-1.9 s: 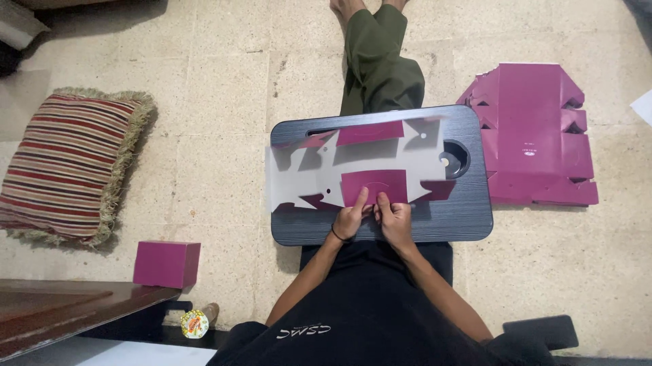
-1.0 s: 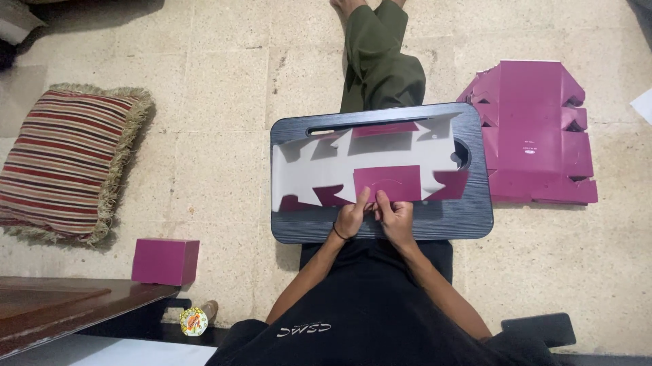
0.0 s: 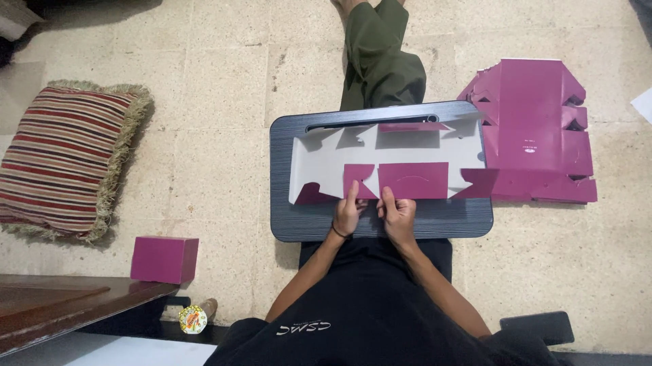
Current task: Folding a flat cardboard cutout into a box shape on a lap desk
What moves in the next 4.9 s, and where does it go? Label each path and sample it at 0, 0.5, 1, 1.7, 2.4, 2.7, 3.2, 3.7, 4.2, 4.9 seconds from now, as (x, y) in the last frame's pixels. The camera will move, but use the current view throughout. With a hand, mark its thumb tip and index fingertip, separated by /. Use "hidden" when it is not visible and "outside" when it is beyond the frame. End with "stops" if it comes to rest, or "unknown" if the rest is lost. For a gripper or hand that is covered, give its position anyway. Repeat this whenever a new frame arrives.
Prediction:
magenta and white cardboard box cutout: (389, 160) (392, 162) (397, 162) (398, 164) (406, 165) (413, 166) (422, 170) (427, 167) (435, 170) (433, 171)
left hand: (357, 181)/(366, 205) (359, 184)/(367, 207) (372, 190)/(374, 211) (368, 195)/(369, 216) (357, 176)/(367, 188) (363, 178)/(370, 190) (365, 177)/(370, 179) (353, 184)/(362, 199) (373, 186)/(370, 208) (338, 186)/(364, 194)
right hand: (384, 188)/(376, 210) (376, 193)/(372, 207) (378, 193)/(375, 211) (388, 190)/(377, 209) (373, 192)/(375, 206) (373, 197)/(373, 206) (372, 194)/(372, 206) (380, 192)/(375, 209) (379, 193)/(373, 210) (403, 189)/(380, 201)

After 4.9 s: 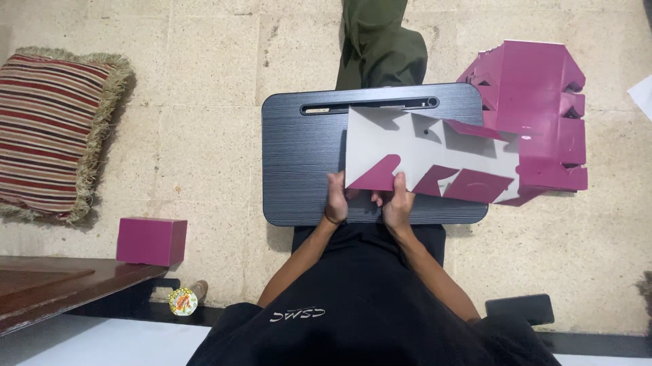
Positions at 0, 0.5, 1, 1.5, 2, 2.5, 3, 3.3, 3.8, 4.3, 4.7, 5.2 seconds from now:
magenta and white cardboard box cutout: (433, 156) (429, 148) (432, 165) (430, 167) (429, 162) (433, 157) (438, 157) (412, 156) (370, 160) (345, 157) (337, 153) (343, 135)
left hand: (334, 169)/(361, 178) (358, 167)/(356, 193) (350, 145)/(353, 153) (346, 134)/(345, 142) (346, 132)/(352, 140) (355, 171)/(355, 193) (357, 177)/(357, 193) (321, 166)/(325, 176) (260, 168)/(267, 176) (250, 164)/(249, 180) (235, 160)/(244, 165) (261, 149)/(257, 146)
right hand: (401, 173)/(377, 186) (352, 186)/(359, 196) (343, 201)/(350, 199) (358, 206)/(350, 197) (349, 195)/(357, 191) (352, 192)/(361, 207) (358, 187)/(362, 203) (359, 197)/(364, 205) (412, 212)/(417, 179) (413, 199)/(450, 146) (409, 210)/(404, 164) (405, 192)/(453, 150)

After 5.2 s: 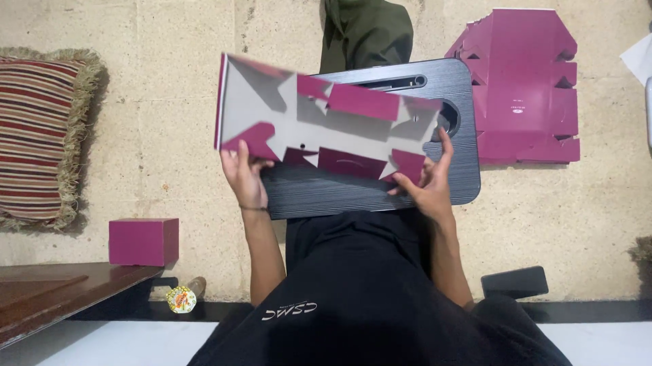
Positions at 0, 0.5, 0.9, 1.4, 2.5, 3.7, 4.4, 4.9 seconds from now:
magenta and white cardboard box cutout: (328, 122) (342, 110) (326, 118) (318, 119) (332, 131) (428, 135) (421, 133) (420, 134)
left hand: (243, 142)/(239, 139) (312, 158)/(328, 148) (375, 164)/(377, 177) (372, 161)/(374, 176) (314, 176)/(295, 134) (334, 171)/(336, 172) (346, 165)/(351, 183) (340, 165)/(348, 184)
right hand: (395, 177)/(443, 130) (398, 152)/(400, 149) (384, 156)/(385, 156) (383, 157)/(376, 178) (364, 209)/(363, 211) (357, 166)/(355, 183) (353, 168)/(348, 185) (365, 174)/(348, 185)

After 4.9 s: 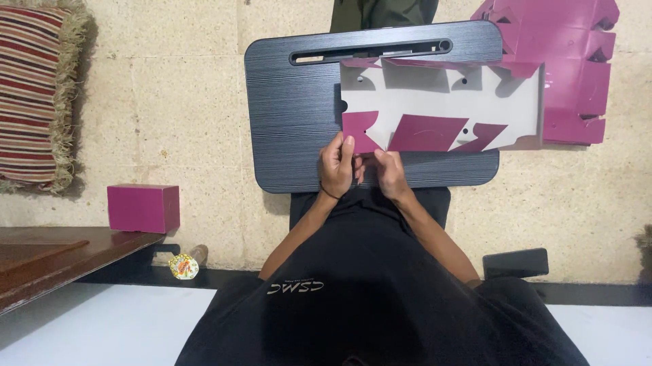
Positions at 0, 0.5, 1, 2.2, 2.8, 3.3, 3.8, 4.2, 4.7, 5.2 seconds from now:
magenta and white cardboard box cutout: (440, 106) (445, 99) (441, 101) (446, 103) (427, 102) (418, 100) (409, 100) (398, 101) (390, 104) (378, 106)
left hand: (350, 137)/(357, 158) (356, 143)/(363, 158) (355, 142)/(362, 158) (359, 139)/(365, 160) (371, 146)/(370, 165) (368, 147)/(365, 154) (362, 151)/(366, 166) (363, 147)/(366, 166) (369, 151)/(370, 168) (366, 150)/(373, 166)
right hand: (375, 147)/(355, 158) (372, 146)/(362, 157) (376, 143)/(358, 153) (372, 150)/(363, 157) (376, 143)/(369, 169) (372, 148)/(371, 172) (376, 147)/(368, 171) (376, 148)/(366, 168) (375, 153)/(362, 171) (380, 152)/(368, 172)

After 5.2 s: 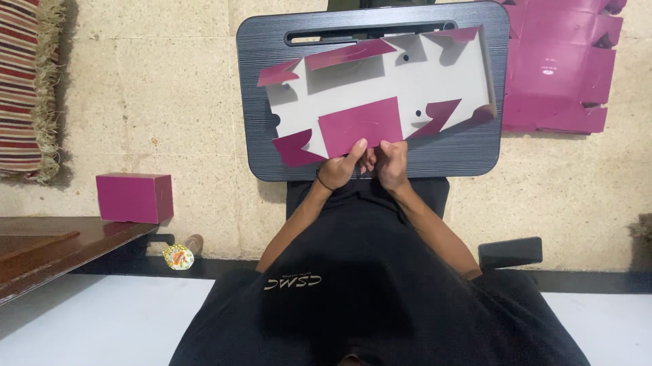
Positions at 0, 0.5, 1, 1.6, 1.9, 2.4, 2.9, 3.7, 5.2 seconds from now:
magenta and white cardboard box cutout: (379, 94) (375, 92) (371, 96) (386, 93) (384, 101) (380, 103) (380, 97) (375, 96) (353, 83)
left hand: (366, 139)/(373, 156) (362, 139)/(369, 157) (369, 141)/(372, 160) (359, 137)/(366, 153) (354, 132)/(360, 154) (342, 125)/(332, 114) (347, 126)/(343, 120) (375, 136)/(374, 146) (368, 128)/(370, 143)
right hand: (380, 142)/(367, 162) (383, 138)/(367, 155) (394, 140)/(368, 150) (385, 133)/(364, 149) (371, 137)/(361, 155) (348, 145)/(356, 145) (353, 136)/(353, 151) (387, 126)/(367, 154) (379, 131)/(370, 155)

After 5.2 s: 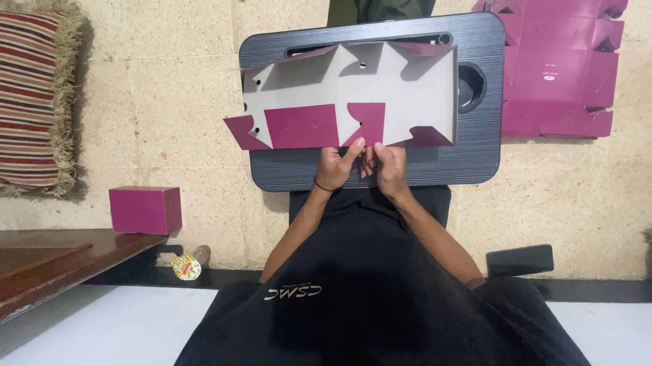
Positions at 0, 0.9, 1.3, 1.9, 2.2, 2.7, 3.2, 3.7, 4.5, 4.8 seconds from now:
magenta and white cardboard box cutout: (348, 97) (363, 95) (351, 93) (344, 95) (336, 97) (328, 98) (324, 100) (323, 101) stops
left hand: (364, 139)/(367, 154) (353, 137)/(349, 160) (345, 136)/(341, 159) (363, 142)/(367, 149) (369, 145)/(372, 154) (361, 139)/(361, 138) (366, 139)/(367, 152) (367, 143)/(367, 145) (359, 143)/(351, 126) (358, 145)/(352, 130)
right hand: (376, 141)/(368, 166) (379, 138)/(369, 157) (379, 139)/(371, 161) (382, 141)/(367, 157) (374, 145)/(364, 162) (380, 142)/(366, 159) (372, 142)/(367, 164) (380, 141)/(363, 157) (404, 136)/(377, 148) (408, 136)/(376, 149)

